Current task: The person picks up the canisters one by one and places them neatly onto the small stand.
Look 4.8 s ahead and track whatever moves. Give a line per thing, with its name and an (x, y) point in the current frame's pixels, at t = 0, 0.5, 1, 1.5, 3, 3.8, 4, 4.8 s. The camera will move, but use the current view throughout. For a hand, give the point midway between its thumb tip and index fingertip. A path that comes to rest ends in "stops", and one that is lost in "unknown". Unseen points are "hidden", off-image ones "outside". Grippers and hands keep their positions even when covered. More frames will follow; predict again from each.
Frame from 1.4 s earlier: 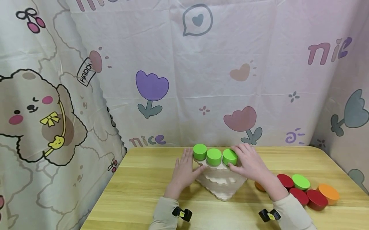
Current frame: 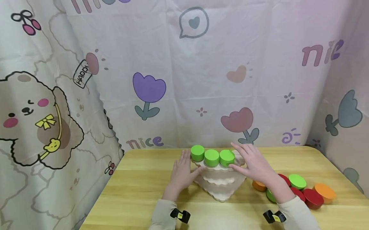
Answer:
orange round canister: (259, 185) (259, 185) (259, 185) (261, 181) (259, 170) (248, 158) (246, 156) (240, 153)
right hand: (228, 156) (244, 165) (256, 182) (257, 184) (255, 171) (246, 158) (243, 156) (237, 153)

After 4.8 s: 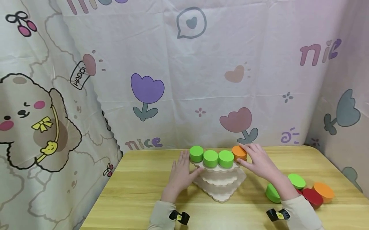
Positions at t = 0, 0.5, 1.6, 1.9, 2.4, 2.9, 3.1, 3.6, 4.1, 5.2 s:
green round canister: (274, 194) (274, 194) (274, 194) (274, 194) (275, 193) (276, 192) (275, 193) (276, 193) (274, 193) (259, 186)
right hand: (236, 153) (236, 154) (260, 168) (265, 179) (266, 188) (269, 193) (269, 194) (269, 196) (269, 196) (254, 187)

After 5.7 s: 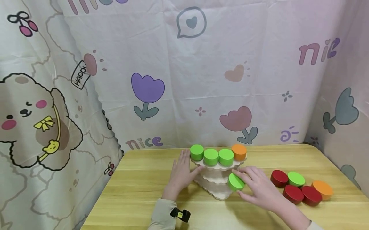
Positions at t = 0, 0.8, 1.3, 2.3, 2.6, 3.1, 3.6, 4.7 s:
green round canister: (237, 181) (227, 183) (223, 181) (215, 178) (211, 177) (210, 175) stops
right hand: (232, 183) (223, 185) (221, 186) (214, 183) (211, 182) (211, 180) (209, 178) (226, 179)

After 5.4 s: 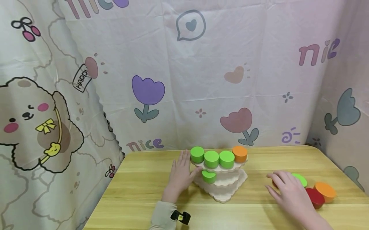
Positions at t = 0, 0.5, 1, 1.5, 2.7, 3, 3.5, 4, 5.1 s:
red round canister: (294, 197) (294, 197) (294, 196) (295, 197) (282, 192) (267, 189) (245, 185) (234, 184) (230, 179)
right hand: (265, 184) (281, 190) (283, 194) (289, 199) (274, 195) (261, 191) (238, 186) (230, 187) (228, 185)

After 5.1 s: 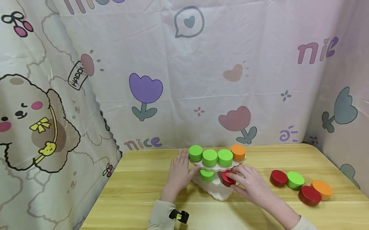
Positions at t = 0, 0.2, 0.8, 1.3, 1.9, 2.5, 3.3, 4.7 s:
red round canister: (278, 178) (278, 178) (278, 178) (278, 178) (278, 178) (278, 178) (278, 178) (272, 174)
right hand: (226, 184) (226, 182) (227, 179) (228, 180) (255, 171) (277, 168) (273, 180) (266, 176)

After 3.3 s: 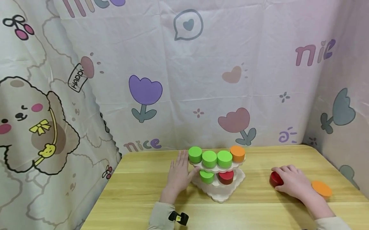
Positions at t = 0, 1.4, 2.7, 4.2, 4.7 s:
red round canister: (277, 180) (271, 175) (241, 193) (213, 198) (214, 199)
right hand: (272, 181) (265, 177) (233, 197) (208, 204) (208, 206)

